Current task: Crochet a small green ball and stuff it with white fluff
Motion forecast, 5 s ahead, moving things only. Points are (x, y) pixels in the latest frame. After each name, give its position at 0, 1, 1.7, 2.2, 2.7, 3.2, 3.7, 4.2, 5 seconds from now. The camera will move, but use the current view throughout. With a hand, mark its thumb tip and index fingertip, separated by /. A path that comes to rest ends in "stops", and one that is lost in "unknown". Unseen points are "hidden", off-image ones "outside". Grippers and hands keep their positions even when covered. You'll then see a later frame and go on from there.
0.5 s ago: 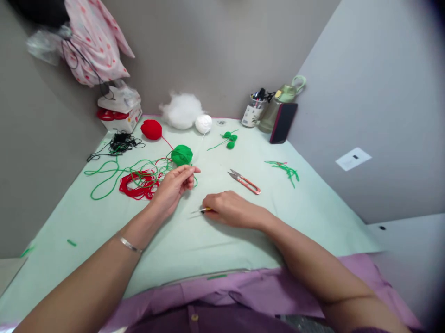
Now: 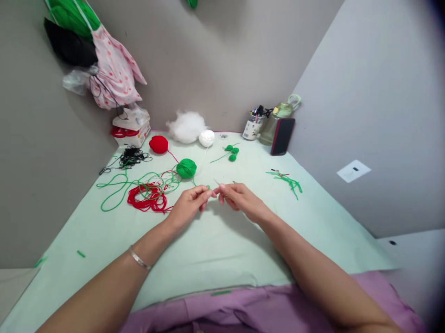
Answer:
yellow crochet hook: (224, 190) (223, 200) (228, 190) (231, 186) (229, 188) (229, 186) (222, 187) (245, 193) (234, 184)
green yarn crochet piece: (211, 193) (207, 202) (212, 194) (215, 190) (215, 193) (213, 188) (208, 190) (211, 188) (218, 185)
left hand: (214, 193)/(216, 199) (209, 192)/(211, 195) (210, 195)/(215, 190) (212, 192)/(212, 196) (213, 193)/(210, 199) (195, 150)/(186, 166) (300, 164)/(295, 156) (253, 169)/(260, 171) (210, 190)/(205, 189)
right hand: (221, 183)/(220, 199) (209, 210)/(212, 211) (214, 192)/(215, 199) (218, 187)/(221, 189) (215, 191)/(217, 192) (217, 189)/(220, 190) (217, 179)/(213, 176) (232, 171)/(225, 171) (222, 183)/(223, 187)

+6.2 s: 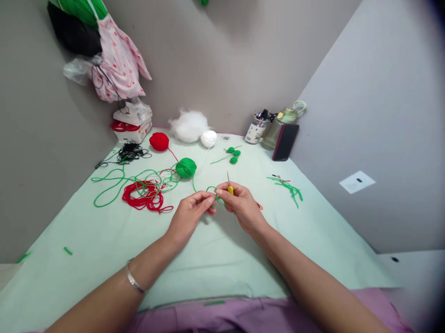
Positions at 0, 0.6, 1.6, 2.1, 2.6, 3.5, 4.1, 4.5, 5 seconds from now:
yellow crochet hook: (231, 191) (233, 192) (234, 189) (230, 219) (234, 215) (237, 182) (242, 188) (263, 210) (263, 231)
green yarn crochet piece: (216, 195) (220, 203) (205, 191) (203, 191) (206, 194) (213, 198) (224, 200) (235, 219) (227, 217)
left hand: (217, 197)/(217, 201) (223, 204)/(220, 207) (208, 190)/(206, 193) (206, 189)/(206, 193) (211, 194)/(210, 200) (215, 197)/(213, 202) (205, 188)/(202, 200) (188, 183)/(216, 229) (232, 215)/(229, 196)
right hand: (215, 189)/(217, 193) (218, 190)/(220, 194) (247, 177)/(231, 187) (215, 206)/(205, 201) (220, 203)/(205, 199) (231, 178)/(224, 186) (232, 185)/(224, 190) (249, 205)/(236, 207) (238, 222)/(230, 216)

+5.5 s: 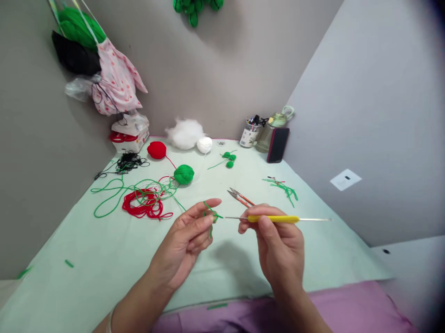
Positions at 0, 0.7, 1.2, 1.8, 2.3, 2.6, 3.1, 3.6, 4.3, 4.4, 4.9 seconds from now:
yellow crochet hook: (273, 219) (259, 229) (267, 219) (261, 266) (262, 230) (270, 226) (251, 255) (261, 224) (267, 220) (262, 226) (273, 218)
green yarn crochet piece: (214, 218) (223, 224) (221, 223) (221, 225) (223, 225) (221, 225) (221, 227) (223, 225) (221, 225) (225, 227) (219, 221)
left hand: (218, 216)/(221, 203) (227, 220)/(223, 199) (225, 222)/(226, 206) (225, 222)/(219, 197) (228, 225)/(226, 207) (223, 221)/(222, 209) (226, 222)/(223, 205) (229, 227)/(229, 207) (225, 224)/(225, 207) (228, 227)/(228, 210) (223, 223)/(224, 213)
right hand: (260, 215)/(248, 213) (236, 227)/(226, 223) (247, 218)/(239, 218) (232, 241)/(219, 233) (237, 224)/(229, 222) (247, 222)/(239, 222) (228, 236)/(219, 228) (238, 221)/(231, 219) (247, 221)/(236, 221) (241, 223)/(232, 223) (251, 218)/(242, 217)

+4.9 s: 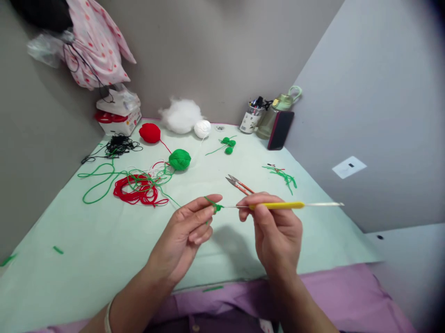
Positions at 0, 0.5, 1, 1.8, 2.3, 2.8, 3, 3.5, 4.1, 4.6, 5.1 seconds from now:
yellow crochet hook: (277, 205) (270, 231) (267, 217) (268, 203) (279, 216) (261, 222) (263, 224) (268, 205) (255, 211) (254, 207) (263, 230)
green yarn crochet piece: (217, 208) (220, 214) (223, 215) (224, 217) (222, 214) (225, 217) (224, 218) (221, 216) (224, 219) (224, 212) (224, 213)
left hand: (221, 210)/(222, 200) (223, 210)/(221, 191) (229, 215)/(228, 198) (225, 212)/(226, 197) (223, 211)/(225, 196) (231, 218)/(229, 198) (228, 212)/(227, 196) (224, 212)/(225, 200) (223, 215)/(226, 204) (225, 210)/(222, 196) (224, 209)/(220, 195)
right hand: (253, 205)/(243, 204) (236, 219)/(225, 212) (242, 210)/(230, 210) (248, 206)/(236, 207) (251, 214)/(239, 209) (236, 215)/(226, 212) (234, 220)/(224, 214) (250, 205)/(240, 205) (225, 215)/(232, 211) (226, 207)/(232, 205) (228, 215)/(227, 213)

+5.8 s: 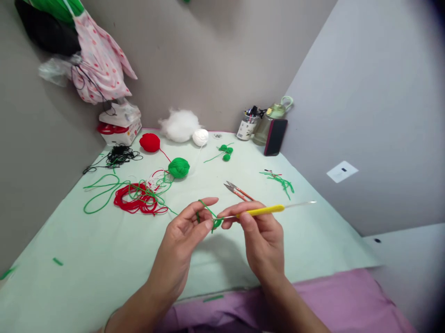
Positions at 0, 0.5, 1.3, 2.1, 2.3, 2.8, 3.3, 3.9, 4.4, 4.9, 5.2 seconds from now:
yellow crochet hook: (261, 211) (273, 233) (267, 213) (260, 219) (261, 213) (267, 237) (263, 210) (269, 219) (240, 260) (264, 219) (264, 222)
left hand: (214, 216)/(215, 201) (220, 218)/(223, 203) (220, 218)/(224, 207) (218, 217)/(218, 199) (216, 215)/(217, 200) (219, 212)/(222, 201) (223, 218)/(220, 200) (222, 218)/(224, 204) (223, 214)/(225, 204) (222, 219)/(219, 198) (224, 218)/(221, 200)
right hand: (242, 212)/(232, 214) (242, 225)/(231, 220) (247, 211)/(239, 213) (236, 217)/(229, 217) (243, 213)/(232, 214) (239, 225)/(229, 218) (246, 211)/(233, 215) (248, 218)/(234, 218) (225, 236)/(218, 224) (242, 217)/(232, 214) (238, 222)/(233, 220)

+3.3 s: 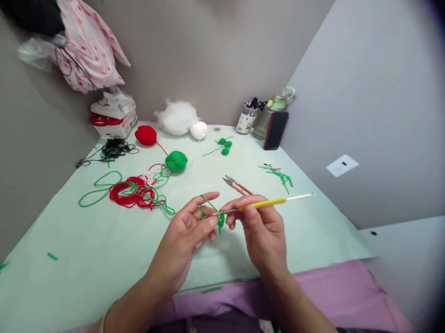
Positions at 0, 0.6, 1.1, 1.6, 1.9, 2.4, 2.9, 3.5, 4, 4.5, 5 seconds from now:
yellow crochet hook: (264, 203) (270, 212) (239, 254) (265, 212) (265, 216) (271, 233) (271, 223) (264, 255) (247, 255) (265, 217) (265, 214)
left hand: (222, 212)/(219, 193) (221, 212)/(223, 197) (222, 208)/(224, 197) (221, 213)/(218, 192) (223, 212)/(220, 194) (220, 212)/(217, 195) (223, 213)/(210, 186) (224, 211)/(221, 194) (227, 215)/(220, 192) (223, 217)/(222, 199) (222, 215)/(223, 202)
right hand: (245, 205)/(233, 208) (248, 212)/(233, 212) (224, 230)/(217, 218) (241, 211)/(232, 208) (238, 216)/(233, 214) (238, 219)/(228, 218) (241, 215)/(231, 215) (231, 228)/(219, 219) (222, 226)/(213, 218) (240, 211)/(229, 214) (240, 211)/(229, 214)

